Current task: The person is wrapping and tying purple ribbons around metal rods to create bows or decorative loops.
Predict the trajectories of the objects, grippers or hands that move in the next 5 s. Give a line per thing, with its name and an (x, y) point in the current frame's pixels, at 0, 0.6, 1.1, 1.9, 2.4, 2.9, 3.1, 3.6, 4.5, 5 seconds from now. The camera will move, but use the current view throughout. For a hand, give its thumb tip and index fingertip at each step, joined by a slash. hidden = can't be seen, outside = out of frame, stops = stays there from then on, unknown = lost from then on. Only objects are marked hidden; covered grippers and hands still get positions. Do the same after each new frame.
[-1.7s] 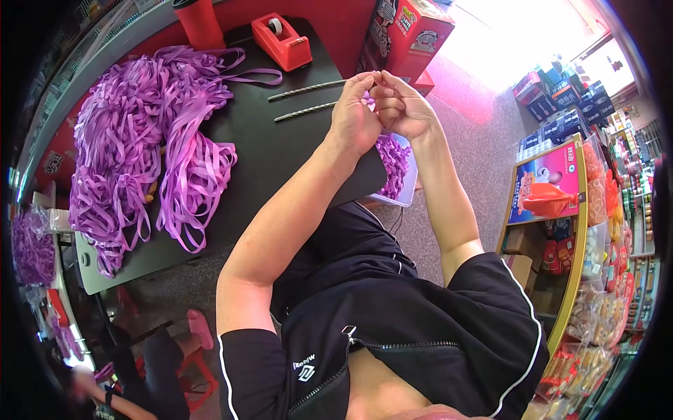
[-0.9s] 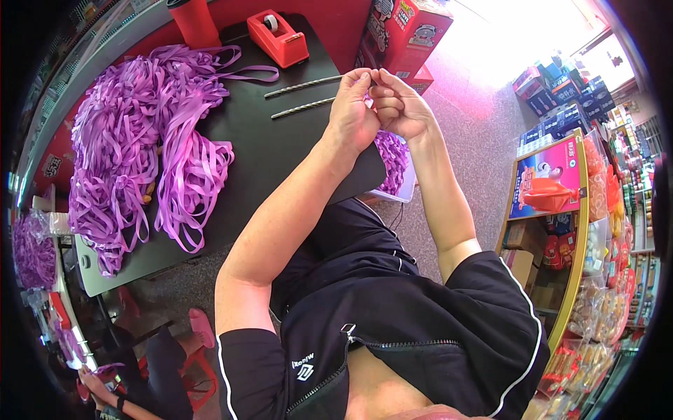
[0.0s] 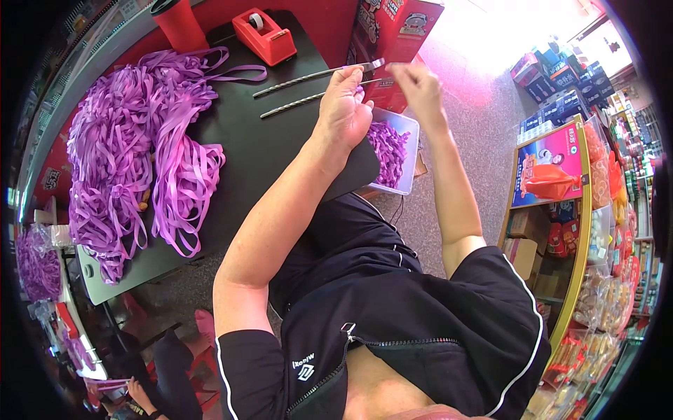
purple ribbon: (360, 91) (356, 93) (357, 92) (350, 79) (346, 82) (349, 81) (347, 81) (349, 81) (344, 78) (354, 78)
left hand: (357, 68)/(357, 67) (355, 69)/(356, 65) (355, 69)/(357, 65) (354, 84)/(338, 66) unknown
right hand: (389, 71)/(390, 68) (372, 65)/(364, 66) (372, 68)/(367, 67) (350, 71)/(347, 77) (348, 78)/(354, 79) (345, 80)/(353, 82) (345, 82)/(356, 80) (347, 73)/(353, 74) (343, 87)/(354, 84) (361, 77)/(353, 82)

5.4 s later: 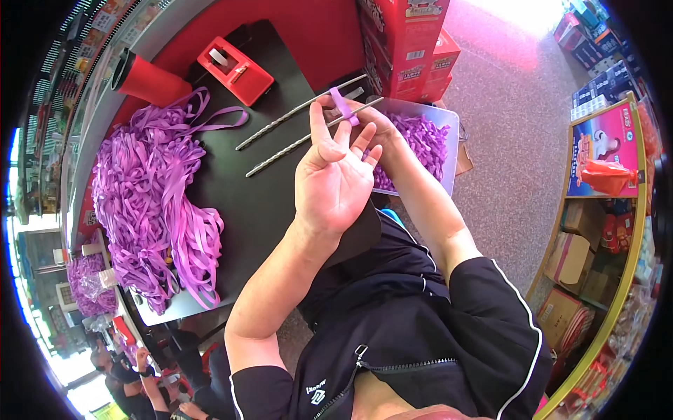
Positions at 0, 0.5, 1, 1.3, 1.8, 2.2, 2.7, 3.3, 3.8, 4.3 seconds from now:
left hand: (343, 150)/(324, 101) (341, 146)/(320, 101) (341, 146)/(318, 104) (343, 145)/(321, 103) (334, 142)/(344, 102) (325, 137)/(357, 107) (332, 141)/(359, 108) (370, 148)/(388, 115) (379, 136)/(393, 109) (373, 139)/(391, 110)
right hand: (338, 109)/(319, 101) (345, 112)/(327, 111) (353, 92)/(349, 99) (357, 91)/(356, 103) (361, 84)/(359, 95) (345, 111)/(340, 114) (332, 103)/(339, 116) (343, 92)/(368, 88) (361, 92)/(373, 86) (363, 92)/(373, 102)

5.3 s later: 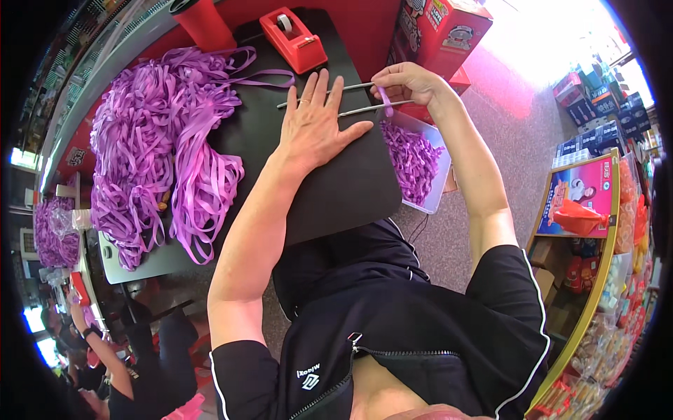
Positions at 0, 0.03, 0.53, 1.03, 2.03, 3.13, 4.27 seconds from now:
purple ribbon: (386, 101) (386, 100) (386, 96) (391, 99) (395, 96) hidden (209, 122)
right hand: (378, 80)/(374, 81) (379, 80)/(374, 81) (388, 100)/(385, 113) (398, 78)/(389, 84) (394, 97)/(391, 97) (421, 172)/(421, 169) (223, 90)/(220, 82)

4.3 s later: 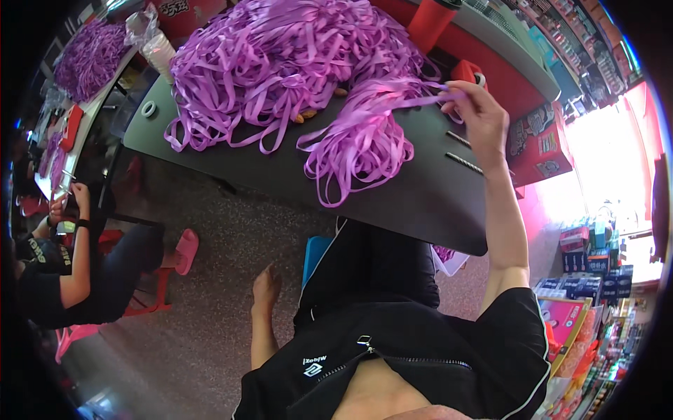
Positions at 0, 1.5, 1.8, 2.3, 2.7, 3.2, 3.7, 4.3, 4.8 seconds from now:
purple ribbon: (421, 101) (488, 273) (514, 219) (506, 175) (498, 168) (496, 169) (494, 167) (478, 174) (463, 178)
left hand: (277, 276)/(272, 264) (490, 273)/(490, 264) (519, 214)/(521, 200) (508, 157)/(510, 151) (504, 157)/(508, 150) (502, 159)/(506, 153) (499, 160)/(500, 154) stops
right hand: (457, 95)/(452, 86) (497, 268)/(490, 263) (515, 207)/(510, 206) (506, 178)/(504, 172) (495, 173)/(494, 170) (490, 176)/(491, 173) (496, 174)/(492, 167) (459, 184)/(457, 182) (433, 201)/(430, 202)

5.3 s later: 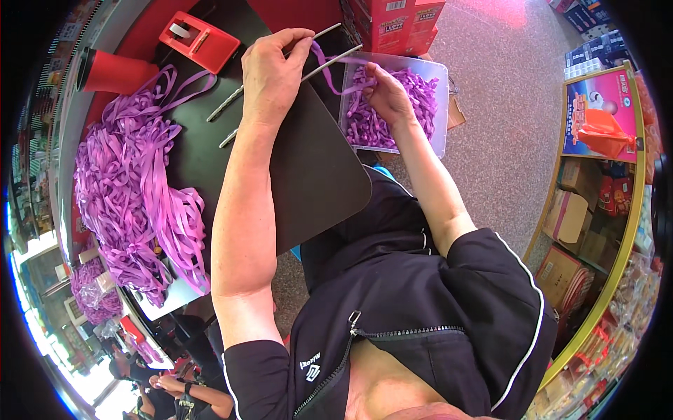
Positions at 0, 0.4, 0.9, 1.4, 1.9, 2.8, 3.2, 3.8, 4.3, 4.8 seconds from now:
purple ribbon: (328, 69) (335, 70) (329, 74) (336, 78) (331, 75) (343, 87) (345, 90) (353, 101) (378, 130) (306, 5)
right hand: (380, 69)/(369, 66) (358, 94)/(359, 92) (345, 90)/(343, 94) (345, 83)/(338, 86) (346, 108)/(349, 105) (374, 141)/(368, 126) (374, 142)/(372, 135) (398, 179)/(396, 178) (441, 251)/(426, 238) unknown

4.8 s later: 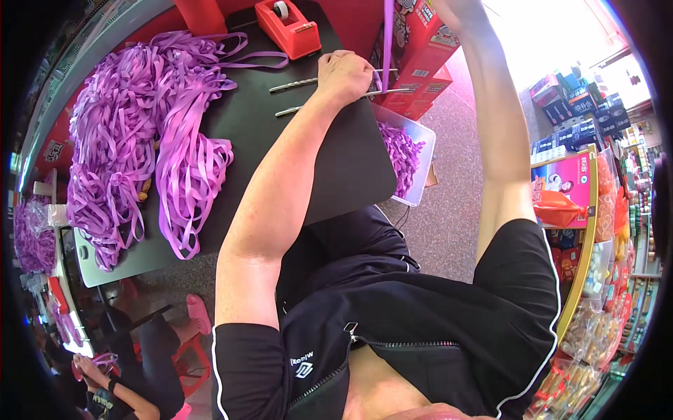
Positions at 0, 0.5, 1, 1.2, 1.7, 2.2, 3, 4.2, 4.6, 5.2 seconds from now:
purple ribbon: (387, 47) (371, 62) (374, 96) (380, 112) (384, 88) (374, 71) (375, 85) stops
left hand: (366, 71)/(367, 72) (360, 78)/(369, 73) (358, 77)/(371, 70) (360, 75)/(371, 68) (361, 74)/(371, 68) (358, 74)/(369, 66) (359, 73)/(369, 66) (373, 78)/(366, 67) (377, 60)/(395, 78) (347, 57)/(368, 61)
right hand: outside (360, 21)/(350, 27) (379, 137)/(370, 142) (399, 164)/(389, 166) (440, 80)/(410, 81) (379, 41)/(365, 48) (395, 98)/(379, 102) (397, 87)/(379, 102) (402, 84)/(379, 100) (374, 30)/(361, 27)

